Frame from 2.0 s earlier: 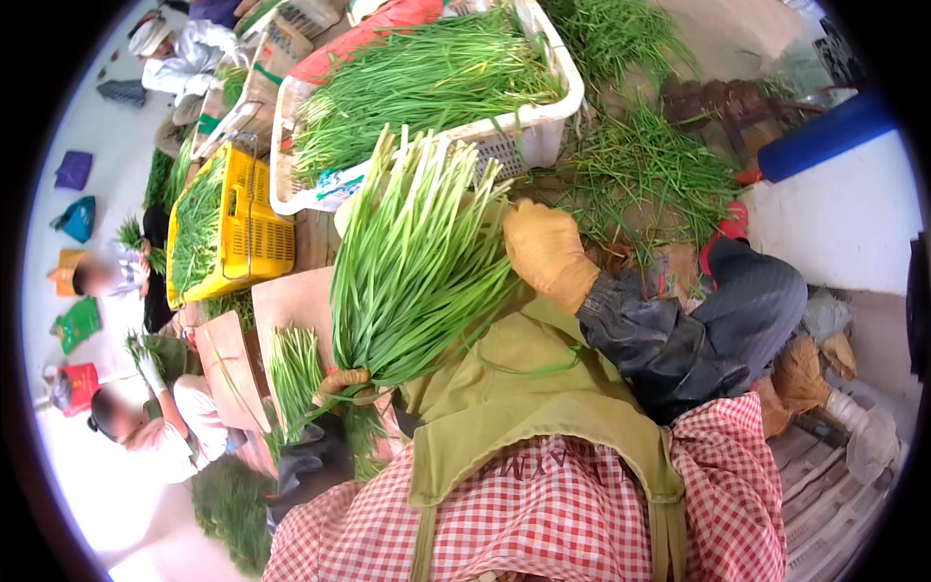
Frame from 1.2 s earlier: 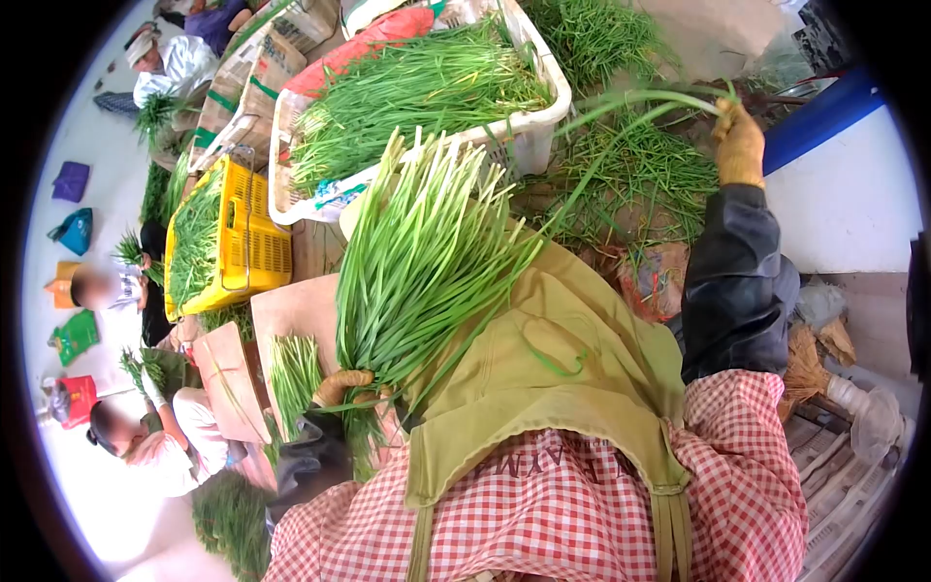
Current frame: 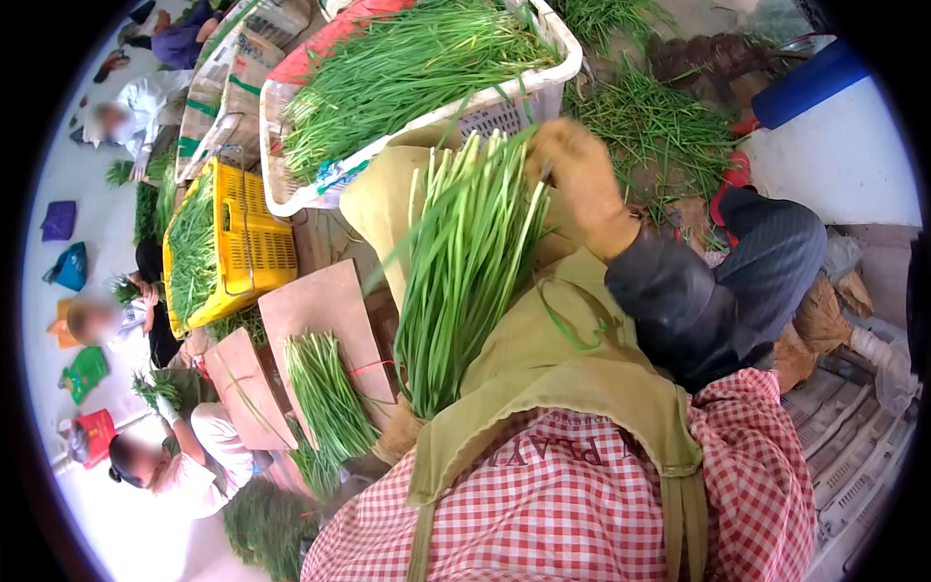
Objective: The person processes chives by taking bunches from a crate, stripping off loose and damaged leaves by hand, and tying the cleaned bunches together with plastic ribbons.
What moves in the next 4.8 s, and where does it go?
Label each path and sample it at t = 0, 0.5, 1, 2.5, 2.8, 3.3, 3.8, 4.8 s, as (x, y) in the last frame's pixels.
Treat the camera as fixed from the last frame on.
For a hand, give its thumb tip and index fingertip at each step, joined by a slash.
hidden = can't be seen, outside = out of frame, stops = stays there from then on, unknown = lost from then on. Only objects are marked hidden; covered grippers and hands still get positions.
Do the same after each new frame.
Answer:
bunch of green chives: (463, 269) (450, 263) (456, 258) (621, 226) (592, 233) (546, 229) (548, 228) (530, 233)
loose chive leaf: hidden hidden hidden (767, 301) (767, 238) (723, 253) (737, 104) hidden
left hand: (449, 426)/(449, 390) (450, 424)/(454, 390) (463, 410)/(465, 376) (574, 154)/(590, 160) (543, 221)/(579, 237) (474, 200)/(531, 203) (469, 211)/(519, 209) (465, 198)/(517, 197)
right hand: (545, 136)/(540, 140) (555, 150)/(541, 180) (677, 110)/(679, 114) (615, 131)/(606, 138) (688, 41)/(687, 50) (704, 216)/(670, 224) (772, 100)/(780, 93) (604, 212)/(613, 207)

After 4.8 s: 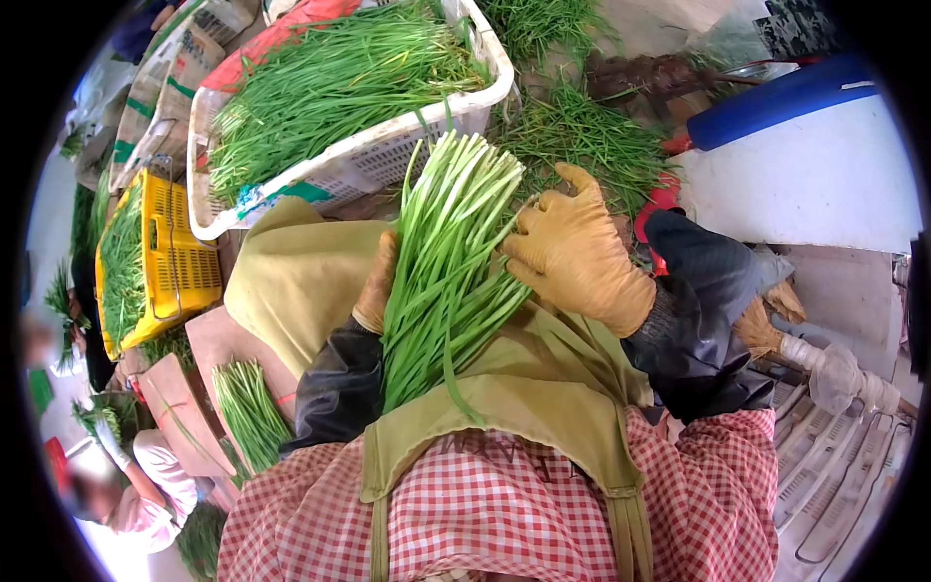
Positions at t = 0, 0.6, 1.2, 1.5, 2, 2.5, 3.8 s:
bunch of green chives: (444, 269) (450, 267) (443, 285) (458, 291) (447, 294) (474, 274) (737, 207)
left hand: (379, 236)/(432, 231) (365, 236)/(429, 233) (383, 202)/(413, 215) (291, 125)/(251, 115) (425, 212)/(476, 235) (430, 216)/(513, 244) (773, 175)/(772, 192)
right hand: (516, 258)/(526, 251) (607, 217)/(590, 217) (520, 220)/(476, 204) (537, 224)/(491, 203) (512, 212)/(484, 192) (601, 94)/(523, 86) (782, 197)/(764, 182)

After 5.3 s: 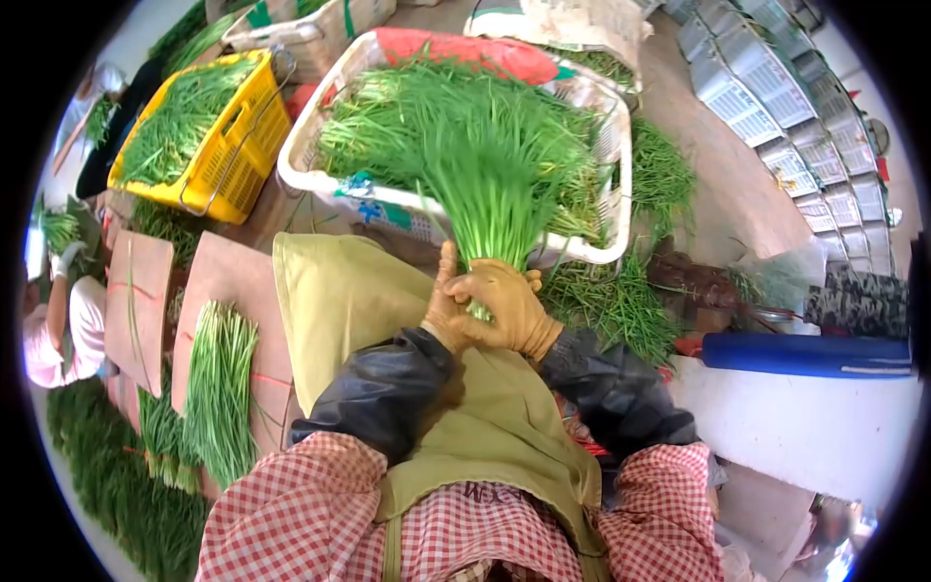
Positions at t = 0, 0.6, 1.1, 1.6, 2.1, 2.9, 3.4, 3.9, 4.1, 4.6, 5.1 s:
bunch of green chives: (492, 196) (494, 209) (497, 181) (494, 197) (498, 208) (500, 211) (492, 211) (475, 183) (474, 175) (472, 216) (510, 226)
left hand: (441, 243)/(486, 249) (505, 287)/(518, 290) (504, 290)/(515, 276) (487, 273)/(510, 272) (488, 263)/(512, 269) (470, 256)/(489, 252) (479, 251)/(491, 248) (458, 247)/(507, 244) (463, 255)/(498, 241) (483, 265)/(504, 269) (481, 266)/(508, 277)
right hand: (458, 312)/(457, 292) (582, 256)/(563, 260) (457, 254)/(468, 242) (438, 326)/(438, 326) (632, 317)/(623, 320) (536, 263)/(519, 251) (517, 261)/(516, 248) (449, 262)/(484, 249) (466, 256)/(492, 237) (509, 258)/(490, 265) (505, 275)/(497, 275)

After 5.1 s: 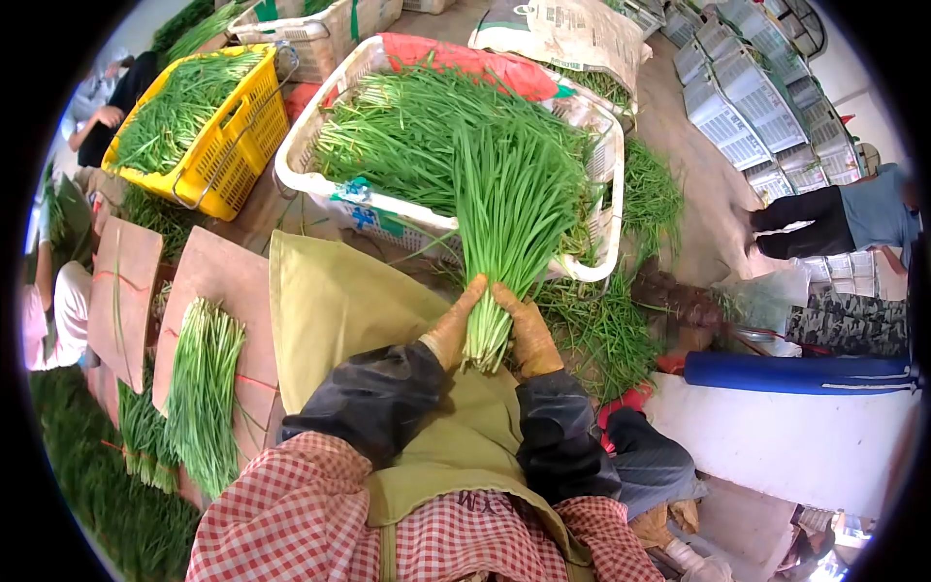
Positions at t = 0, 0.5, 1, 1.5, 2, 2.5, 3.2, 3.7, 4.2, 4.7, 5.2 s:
bunch of green chives: (506, 240) (495, 239) (513, 249) (513, 307) (581, 362) (567, 423) (579, 339) (461, 392) (480, 391) (488, 385) (497, 366)
left hand: (476, 278)/(501, 290) (497, 324)/(511, 330) (500, 343)/(500, 351) (444, 178)/(460, 171) (551, 212)/(602, 209) (599, 339)/(632, 350) (601, 329)/(586, 285) (467, 426)/(471, 393) (502, 330)/(526, 379) (488, 326)/(520, 360) (485, 327)/(511, 356)
right hand: (499, 288)/(490, 287) (496, 298)/(491, 288) (509, 306)/(488, 289) (723, 356)/(720, 331) (709, 333)/(684, 343) (640, 335)/(564, 319) (636, 288)/(585, 267) (581, 323)/(513, 286) (611, 312)/(549, 275) (585, 338)/(564, 355) (563, 368)/(564, 374)

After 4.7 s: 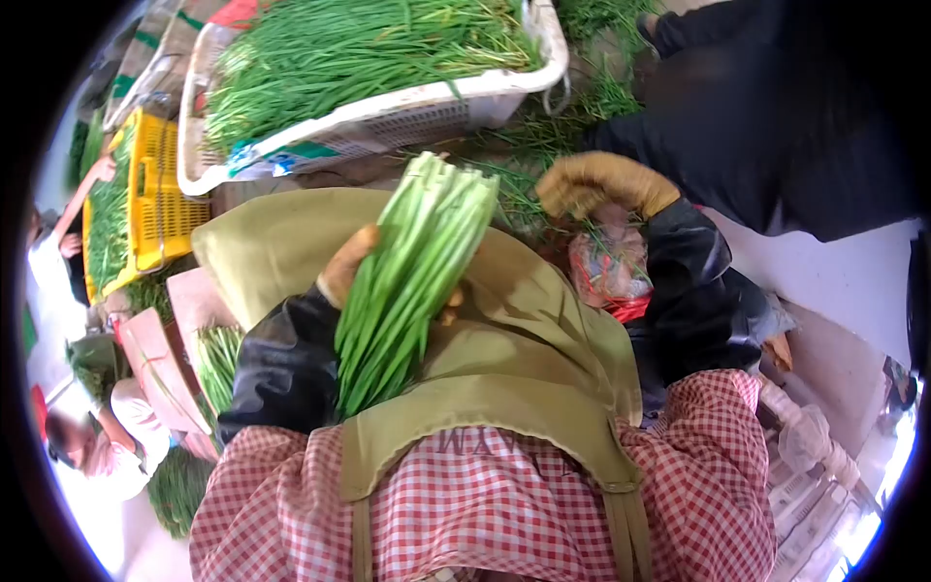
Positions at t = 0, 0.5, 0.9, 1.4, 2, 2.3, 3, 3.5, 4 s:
bunch of green chives: (410, 284) (421, 252) (421, 240) (406, 273) (400, 301) (398, 309) (405, 313) (413, 367) (407, 327)
single chive stalk: hidden hidden hidden (423, 108) (326, 328) (319, 335) (344, 333) (329, 388) (323, 364)
left hand: (361, 218)/(454, 230) (367, 219)/(453, 226) (380, 202)/(454, 224) (377, 199)/(443, 213) (408, 306)/(439, 265) (404, 302)/(434, 268) (384, 306)/(428, 266) (385, 369)/(442, 314) (365, 323)/(424, 293)
right hand: (558, 162)/(545, 192) (583, 203)/(589, 209) (568, 189)/(574, 183) (449, 162)/(444, 185) (506, 160)/(504, 168) (436, 206)/(438, 158) (568, 168)/(548, 156) (471, 261)/(468, 254) (504, 240)/(485, 255)

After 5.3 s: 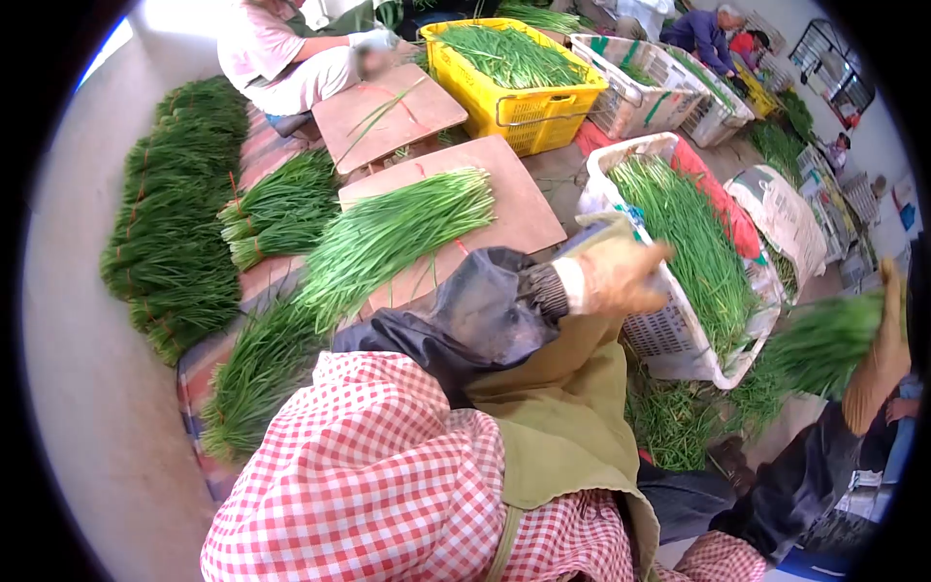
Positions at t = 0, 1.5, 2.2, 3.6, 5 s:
bunch of green chives: (829, 342) (393, 205) (377, 215) (397, 233) (396, 232)
red plastic ribbon: (432, 271) (432, 271) (447, 190) (436, 193) (431, 194)
left hand: (654, 302)/(661, 263) (437, 210)/(425, 176) (437, 214)/(423, 180) (430, 172)/(417, 182) (421, 185)/(420, 184)
right hand: (890, 297)/(893, 265) (498, 223)/(490, 211) (428, 180)/(425, 190) (419, 178)/(425, 175) (418, 182)/(429, 189)

